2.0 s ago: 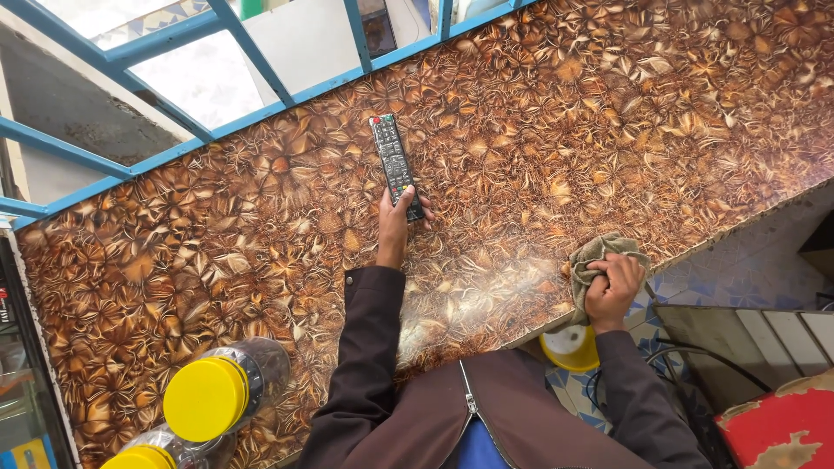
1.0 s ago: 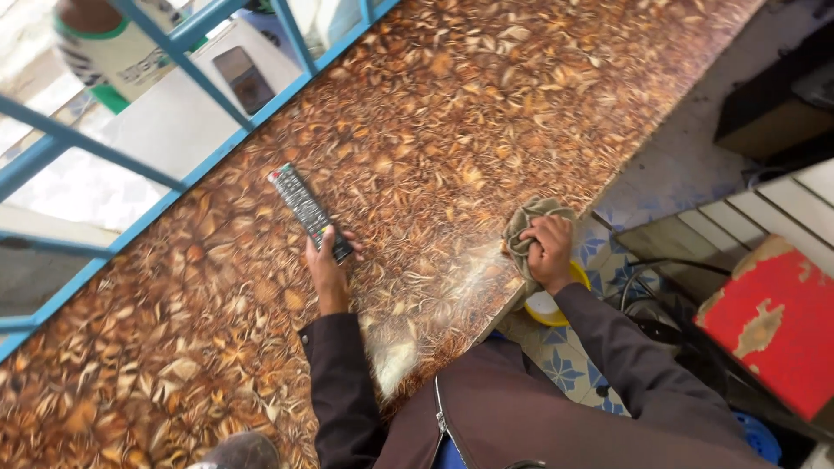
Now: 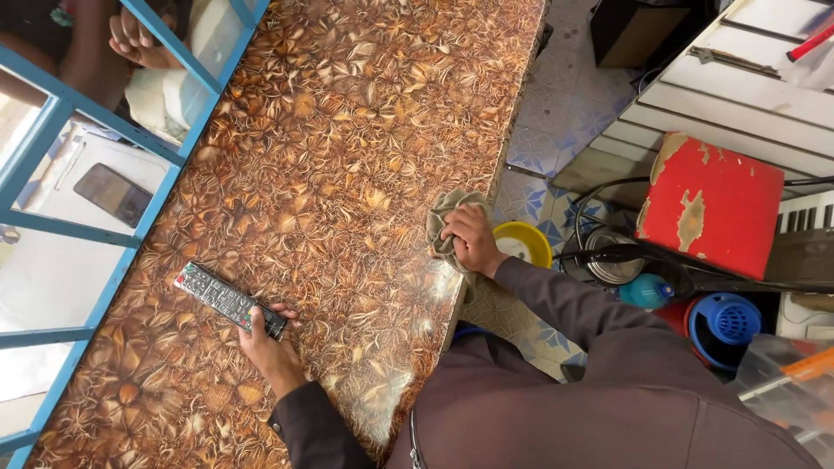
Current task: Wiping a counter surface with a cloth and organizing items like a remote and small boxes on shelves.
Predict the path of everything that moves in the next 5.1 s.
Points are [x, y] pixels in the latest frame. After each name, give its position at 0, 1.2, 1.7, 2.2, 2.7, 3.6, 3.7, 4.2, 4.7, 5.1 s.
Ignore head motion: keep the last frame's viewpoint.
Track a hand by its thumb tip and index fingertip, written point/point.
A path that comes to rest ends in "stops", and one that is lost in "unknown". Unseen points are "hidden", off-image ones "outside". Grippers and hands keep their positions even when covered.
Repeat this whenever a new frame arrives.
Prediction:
black remote control: [231, 300] [223, 306] [224, 307] [232, 291] [215, 164] [163, 123] [156, 121] [146, 115] [142, 112] [157, 124]
left hand: [253, 313]/[253, 308] [249, 316]/[252, 313] [248, 315]/[251, 313] [260, 298]/[259, 298] [238, 181]/[231, 181] [190, 138]/[178, 139] [188, 136]/[176, 137] [184, 145]/[170, 136] [182, 145]/[164, 136] [193, 154]/[159, 142]

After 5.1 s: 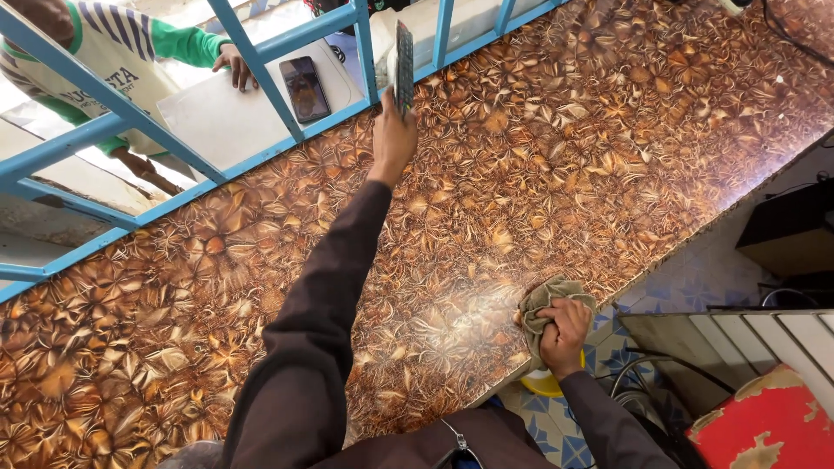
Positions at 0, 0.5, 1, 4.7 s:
black remote control: [404, 76] [362, 220] [349, 334] [362, 412]
olive green cloth: [551, 309] [553, 315] [551, 317] outside
left hand: [410, 114]/[392, 88] [392, 261]/[362, 236] [367, 365]/[347, 345] outside
right hand: [555, 319]/[539, 317] [557, 325]/[539, 323] [554, 327]/[542, 325] outside

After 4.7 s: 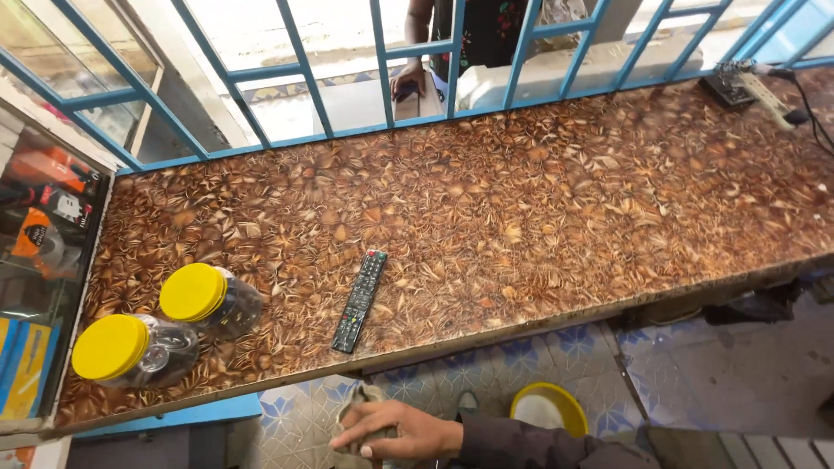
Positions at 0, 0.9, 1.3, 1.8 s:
olive green cloth: [365, 419] [372, 468] [392, 430] [467, 343]
left hand: [376, 459]/[366, 444] outside/[376, 450] [373, 421]/[385, 422] [419, 350]/[425, 342]
right hand: [362, 450]/[334, 443] [359, 460]/outside [386, 414]/[373, 421] [510, 311]/[497, 306]

